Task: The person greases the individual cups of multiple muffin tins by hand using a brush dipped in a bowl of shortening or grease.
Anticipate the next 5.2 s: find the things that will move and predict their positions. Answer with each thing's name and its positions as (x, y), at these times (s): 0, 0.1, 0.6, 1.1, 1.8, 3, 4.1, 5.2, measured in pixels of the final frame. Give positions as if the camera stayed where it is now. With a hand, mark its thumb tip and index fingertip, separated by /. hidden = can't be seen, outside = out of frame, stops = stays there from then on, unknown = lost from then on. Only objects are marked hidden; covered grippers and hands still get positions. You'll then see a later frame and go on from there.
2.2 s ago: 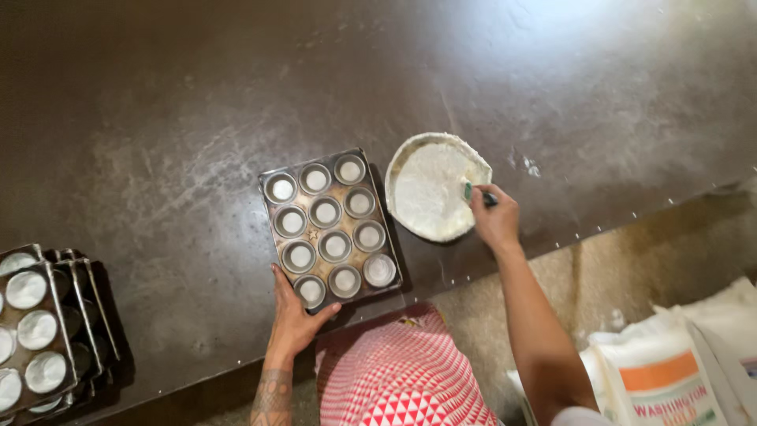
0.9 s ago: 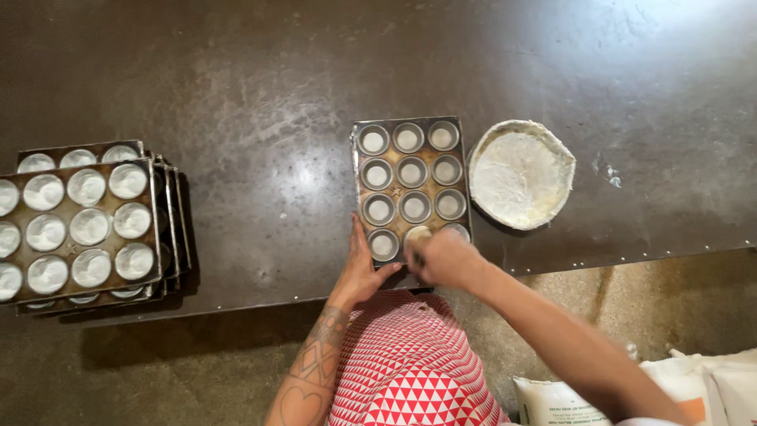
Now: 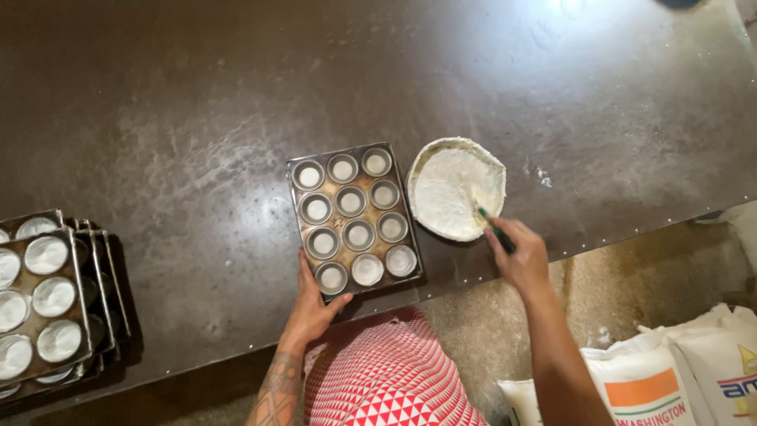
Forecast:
green-handled pastry brush: (488, 220) (492, 196) (484, 167) (412, 273) (348, 265) (503, 200) (403, 222) (513, 213)
right hand: (489, 229)/(494, 216) (493, 207)/(496, 194) (482, 171)/(483, 170) (433, 276)/(425, 266) (350, 246)/(345, 258) (508, 189)/(503, 195) (407, 205)/(401, 217) (526, 205)/(515, 210)

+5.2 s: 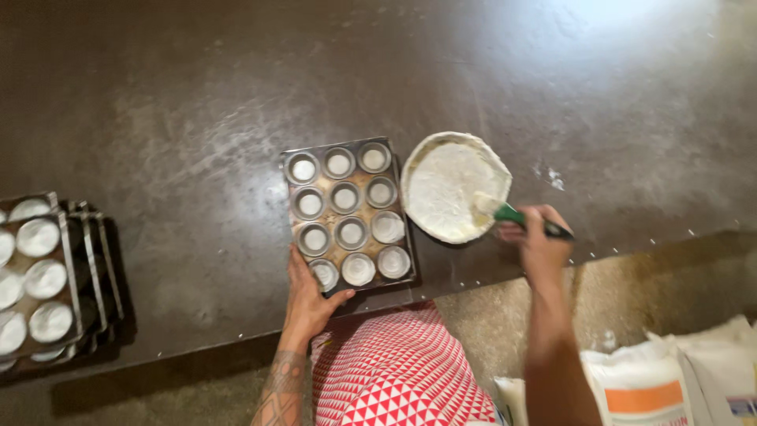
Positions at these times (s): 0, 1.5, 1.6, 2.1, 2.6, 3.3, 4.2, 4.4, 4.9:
green-handled pastry brush: (515, 217) (462, 261) (455, 272) (483, 212) (478, 209) (313, 256) (492, 289) (479, 258) (511, 193)
left hand: (353, 294)/(290, 246) (344, 292)/(284, 246) (344, 293)/(283, 246) (349, 293)/(282, 243) (351, 294)/(285, 243) (346, 297)/(282, 249) (343, 296)/(286, 244) (338, 296)/(282, 245) (346, 295)/(275, 257)
right hand: (529, 208)/(517, 213) (482, 268)/(473, 257) (473, 275)/(464, 268) (487, 195)/(489, 199) (497, 202)/(485, 207) (325, 271)/(320, 258) (509, 299)/(501, 287) (490, 268)/(488, 253) (513, 194)/(516, 189)

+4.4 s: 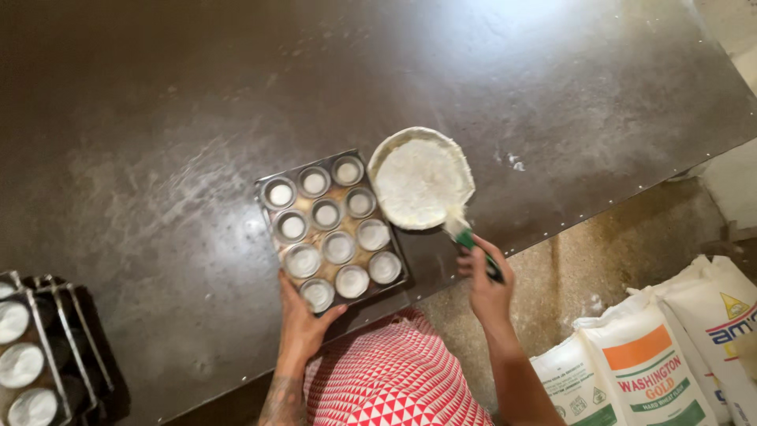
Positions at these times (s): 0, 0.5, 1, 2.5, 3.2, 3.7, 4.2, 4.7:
green-handled pastry brush: (470, 243) (485, 178) (477, 166) (407, 219) (381, 194) (401, 226) (389, 218) (363, 242)
left hand: (344, 308)/(279, 269) (351, 306)/(274, 283) (360, 307)/(283, 287) (360, 303)/(282, 271) (357, 303)/(279, 275) (360, 305)/(284, 273) (359, 303)/(278, 272) (354, 303)/(272, 272)
right hand: (481, 249)/(476, 236) (486, 178)/(488, 174) (477, 170)/(476, 162) (428, 239)/(413, 219) (402, 180)/(383, 187) (422, 222)/(406, 220) (401, 211)/(389, 212) (391, 256)/(363, 245)

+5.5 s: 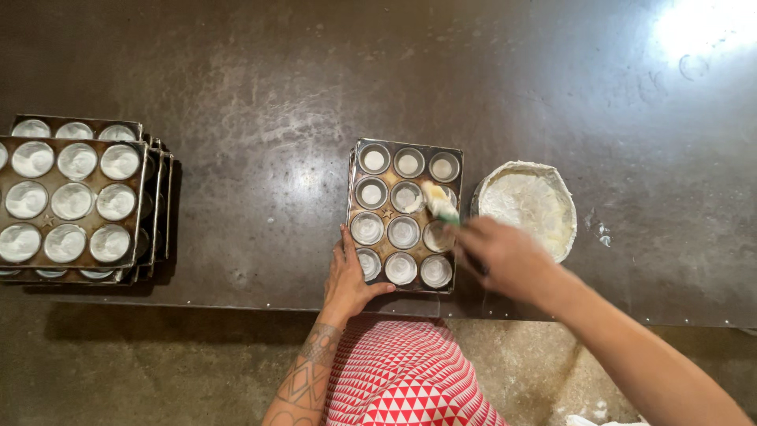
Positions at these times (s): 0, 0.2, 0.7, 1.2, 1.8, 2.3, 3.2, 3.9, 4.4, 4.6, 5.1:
green-handled pastry brush: (450, 218) (430, 201) (435, 190) (436, 223) (427, 183) (547, 232) (590, 248) (555, 236) (557, 231) (462, 225) (369, 185)
right hand: (465, 254)/(447, 228) (435, 211)/(433, 199) (455, 183)/(437, 185) (472, 262)/(439, 228) (435, 168)/(436, 175) (562, 235)/(555, 230) (600, 249)/(593, 245) (564, 229)/(562, 233) (568, 235)/(560, 233) (473, 252)/(471, 233) (361, 186)/(364, 185)

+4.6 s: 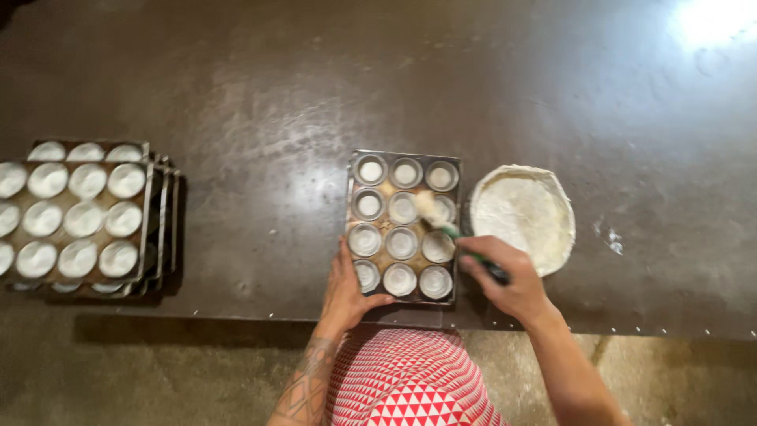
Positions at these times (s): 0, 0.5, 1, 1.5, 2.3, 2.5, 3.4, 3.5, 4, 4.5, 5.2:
green-handled pastry brush: (453, 234) (363, 194) (471, 262) (544, 286) (465, 203) (445, 194) (608, 256) (584, 254) (555, 245) (431, 198) (421, 165)
right hand: (465, 262)/(463, 243) (354, 196)/(357, 194) (504, 272)/(489, 261) (550, 290)/(545, 284) (493, 229)/(465, 212) (457, 210)/(449, 199) (627, 250)/(614, 254) (597, 247)/(596, 253) (562, 239)/(557, 245) (450, 220)/(436, 200) (445, 151)/(430, 160)

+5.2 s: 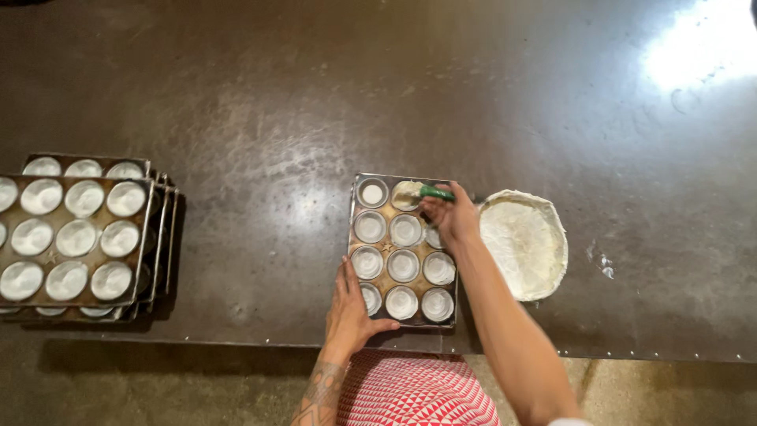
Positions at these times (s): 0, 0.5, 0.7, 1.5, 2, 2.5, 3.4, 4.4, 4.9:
green-handled pastry brush: (431, 192) (603, 275) (574, 269) (426, 228) (379, 177) (474, 269) (472, 290) (467, 258) (404, 270)
twelve-cup metal muffin tin: (405, 248) (405, 248) (405, 248) (405, 248) (405, 248) (405, 248) (409, 252) (111, 249) (71, 239)
left hand: (397, 329)/(340, 257) (395, 329)/(340, 257) (395, 327)/(342, 256) (397, 332)/(339, 259) (396, 330)/(341, 257) (399, 327)/(342, 256) (363, 305)/(352, 297) (35, 355)/(36, 342) outside
right hand: (454, 180)/(439, 187) (619, 281)/(615, 273) (576, 273)/(579, 266) (443, 258)/(433, 239) (380, 154)/(385, 172) (513, 271)/(484, 265) (506, 291)/(481, 286) (513, 286)/(487, 274) (441, 283)/(422, 269)

